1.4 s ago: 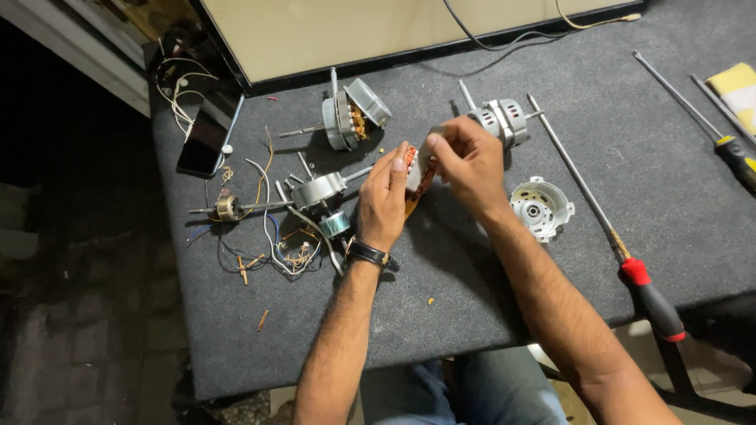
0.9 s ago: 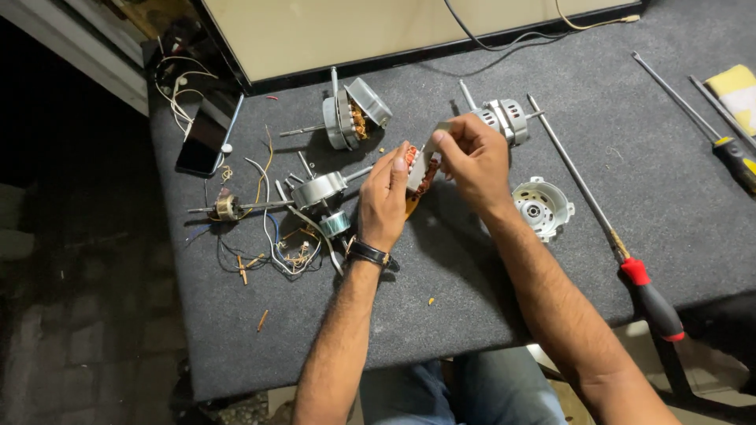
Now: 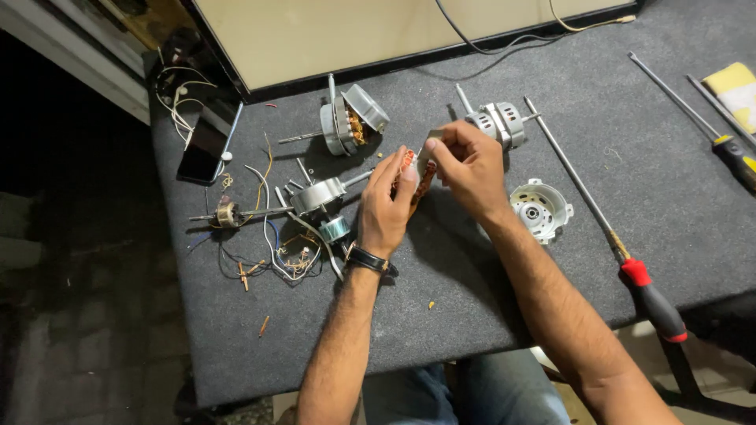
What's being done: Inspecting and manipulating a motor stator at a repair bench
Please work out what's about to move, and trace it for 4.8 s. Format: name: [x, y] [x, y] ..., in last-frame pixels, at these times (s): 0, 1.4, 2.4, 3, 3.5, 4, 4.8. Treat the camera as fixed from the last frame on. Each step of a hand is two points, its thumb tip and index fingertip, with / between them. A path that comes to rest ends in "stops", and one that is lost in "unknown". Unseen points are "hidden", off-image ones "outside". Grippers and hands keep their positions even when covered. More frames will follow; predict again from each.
small piece of sandpaper: [426, 149] [425, 151] [428, 146] [437, 137] [434, 139] [432, 141] [427, 146]
left hand: [412, 170]/[405, 147] [436, 191]/[405, 148] stops

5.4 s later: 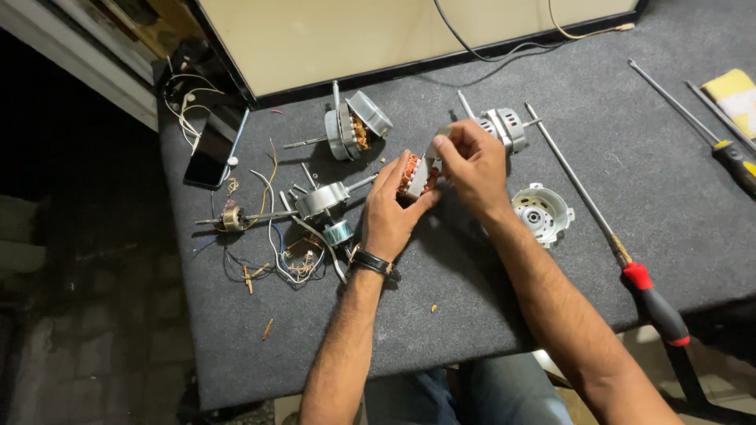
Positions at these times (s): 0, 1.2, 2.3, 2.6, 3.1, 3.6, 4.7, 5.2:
small piece of sandpaper: [436, 142] [432, 146] [432, 145] [428, 153] [427, 155] [423, 160] [415, 173] [416, 171]
right hand: [438, 137]/[441, 140] [434, 141]/[438, 146] [436, 141]/[437, 144] [433, 146]/[435, 149] [431, 151]/[433, 152] [424, 157]/[426, 159] [408, 173]/[410, 174] [414, 172]/[418, 174]

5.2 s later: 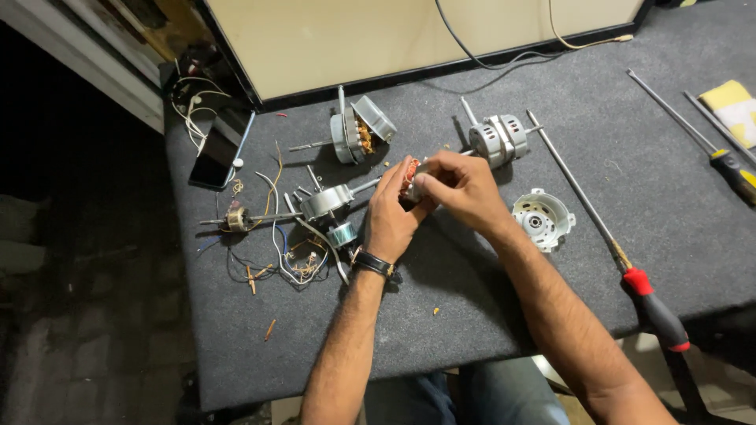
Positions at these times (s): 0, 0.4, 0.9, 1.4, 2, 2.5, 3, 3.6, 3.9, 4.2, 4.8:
right hand: [418, 176]/[422, 177] [424, 167]/[427, 169] [418, 166]/[422, 168] [423, 165]/[424, 165] [418, 172]/[423, 175] [417, 171]/[420, 172] [424, 167]/[425, 168] [415, 172]/[421, 173] [420, 169]/[424, 172] [423, 163]/[426, 167] [428, 163]/[432, 168]

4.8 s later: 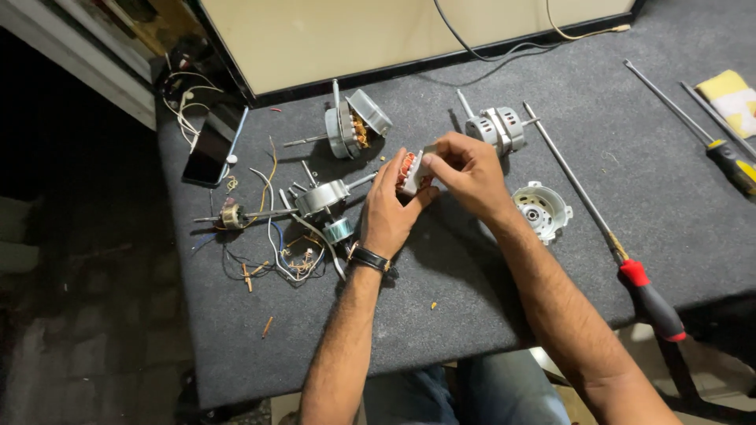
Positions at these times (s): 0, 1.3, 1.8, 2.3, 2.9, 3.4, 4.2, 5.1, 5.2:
small piece of sandpaper: [425, 157] [425, 157] [428, 156] [421, 164] [425, 157] [427, 155] [426, 157] [458, 138] [458, 137]
right hand: [424, 157]/[428, 162] [421, 156]/[424, 159] [424, 155]/[429, 158] [414, 162]/[418, 166] [421, 157]/[425, 160] [424, 155]/[426, 158] [418, 156]/[422, 162] [460, 131]/[465, 138] [459, 131]/[461, 141]

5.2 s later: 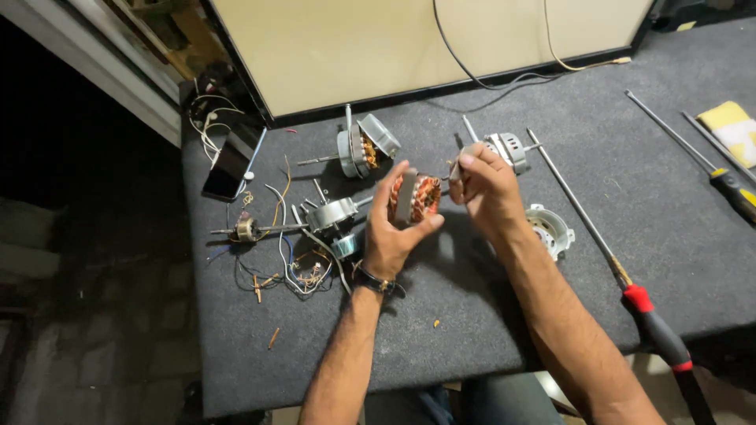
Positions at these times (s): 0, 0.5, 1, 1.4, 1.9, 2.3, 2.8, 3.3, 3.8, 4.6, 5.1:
copper-wound motor stator: [415, 197] [416, 201] [406, 198] [396, 219] [410, 192] [410, 191] [407, 197] [421, 203] [415, 199] [409, 192] [414, 199]
small piece of sandpaper: [461, 162] [450, 169] [457, 164] [445, 180] [441, 171] [444, 172] [445, 180] [441, 173] [433, 188] [427, 174] [422, 174]
left hand: [445, 223]/[406, 164] [448, 227]/[409, 167] [384, 193]/[394, 165] [364, 185]/[404, 193] [387, 193]/[399, 171] [382, 189]/[397, 166] [413, 204]/[397, 163] [442, 225]/[414, 163] [433, 221]/[406, 154] [429, 214]/[400, 160] [432, 218]/[414, 164]
right hand: [461, 156]/[464, 165] [446, 159]/[451, 165] [460, 155]/[455, 161] [451, 163]/[450, 171] [446, 161]/[446, 168] [452, 160]/[449, 166] [451, 164]/[448, 170] [447, 163]/[448, 169] [438, 171]/[432, 178] [426, 168]/[429, 174] [420, 172]/[423, 172]

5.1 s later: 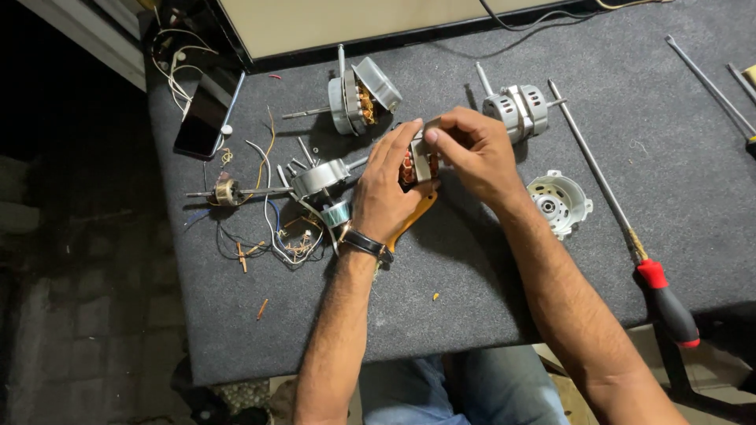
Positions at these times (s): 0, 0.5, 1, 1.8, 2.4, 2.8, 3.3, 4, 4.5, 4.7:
small piece of sandpaper: [429, 133] [423, 142] [425, 142] [430, 139] [425, 154] [426, 149] [425, 146] [426, 164] [463, 122] [456, 125]
right hand: [427, 131]/[430, 131] [422, 144]/[425, 147] [424, 144]/[422, 145] [431, 139]/[432, 143] [418, 155]/[422, 157] [423, 150]/[426, 153] [423, 149]/[423, 149] [418, 164]/[423, 169] [467, 112]/[472, 120] [457, 117]/[460, 123]

